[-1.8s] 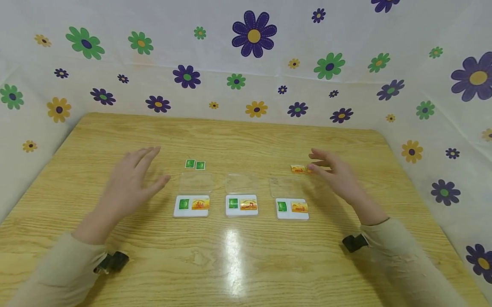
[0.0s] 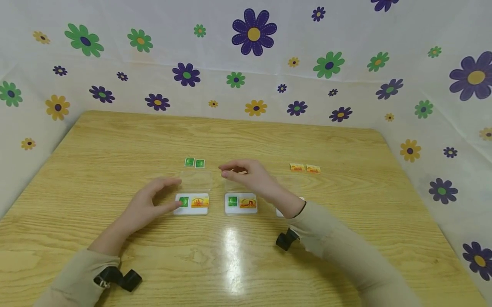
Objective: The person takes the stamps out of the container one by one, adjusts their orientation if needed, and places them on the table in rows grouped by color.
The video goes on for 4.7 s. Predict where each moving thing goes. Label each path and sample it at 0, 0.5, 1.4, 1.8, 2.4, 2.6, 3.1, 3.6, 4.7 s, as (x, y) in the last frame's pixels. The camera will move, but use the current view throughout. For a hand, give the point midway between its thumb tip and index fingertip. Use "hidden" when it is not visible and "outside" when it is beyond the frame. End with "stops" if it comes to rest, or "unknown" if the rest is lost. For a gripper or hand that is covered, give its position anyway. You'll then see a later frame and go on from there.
green stamp: (184, 201) (184, 201) (182, 202) (182, 202) (186, 196) (192, 186) (203, 168) (209, 163) (210, 164)
right hand: (224, 170) (201, 180) (186, 200) (186, 201) (190, 195) (195, 186) (205, 168) (210, 162) (212, 160)

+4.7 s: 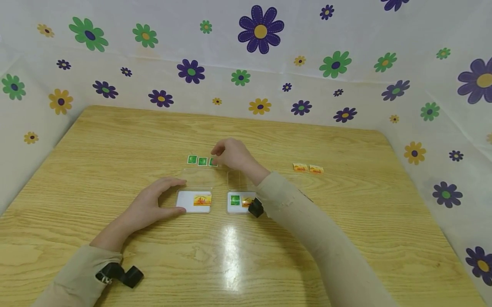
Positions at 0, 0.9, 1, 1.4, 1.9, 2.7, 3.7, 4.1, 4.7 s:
yellow-orange stamp: (202, 200) (202, 200) (202, 200) (201, 201) (201, 201) (202, 200) (233, 182) (256, 174) (277, 164)
right hand: (214, 158) (205, 187) (204, 189) (205, 198) (205, 198) (207, 199) (238, 182) (260, 173) (280, 164)

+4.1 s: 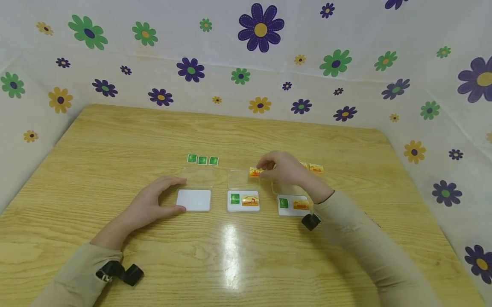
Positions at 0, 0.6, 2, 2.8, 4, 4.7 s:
yellow-orange stamp: (256, 172) (277, 163) (284, 164) (283, 164) hidden (287, 161)
right hand: (260, 172) (279, 162) (286, 164) (286, 164) (279, 164) (256, 181)

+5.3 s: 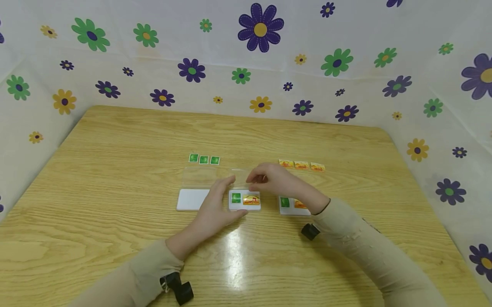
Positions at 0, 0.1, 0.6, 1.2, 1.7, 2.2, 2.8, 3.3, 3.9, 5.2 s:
green stamp: (236, 198) (236, 198) (236, 198) (236, 196) (240, 192) (248, 172) (231, 159) stops
right hand: (250, 186) (248, 187) (242, 193) (239, 196) (243, 191) (251, 173) (235, 159) (230, 159) (231, 159) (256, 196)

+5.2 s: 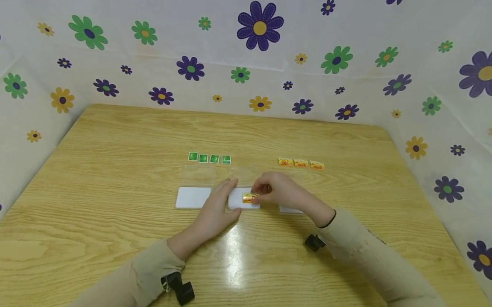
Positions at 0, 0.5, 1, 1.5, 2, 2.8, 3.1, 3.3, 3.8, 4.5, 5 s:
yellow-orange stamp: (250, 198) (250, 198) (250, 199) (262, 188) (298, 173) (330, 165) stops
right hand: (254, 197) (254, 200) (255, 199) (266, 188) (301, 172) (332, 164) stops

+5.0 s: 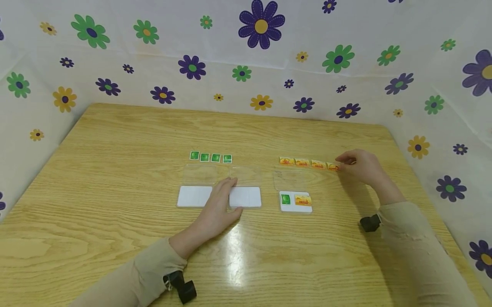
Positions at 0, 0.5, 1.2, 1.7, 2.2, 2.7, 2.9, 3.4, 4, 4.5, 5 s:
green stamp: (286, 199) (286, 199) (286, 199) (286, 199) (286, 199) (285, 198) (285, 199) (292, 192) (288, 167) (266, 150) (243, 151)
left hand: (241, 192) (242, 190) (273, 189) (287, 194) (285, 195) stops
right hand: (335, 163) (328, 166) (314, 172) (304, 180) (292, 191) (287, 197) (286, 198) (293, 191) (288, 167) (267, 151) (246, 152)

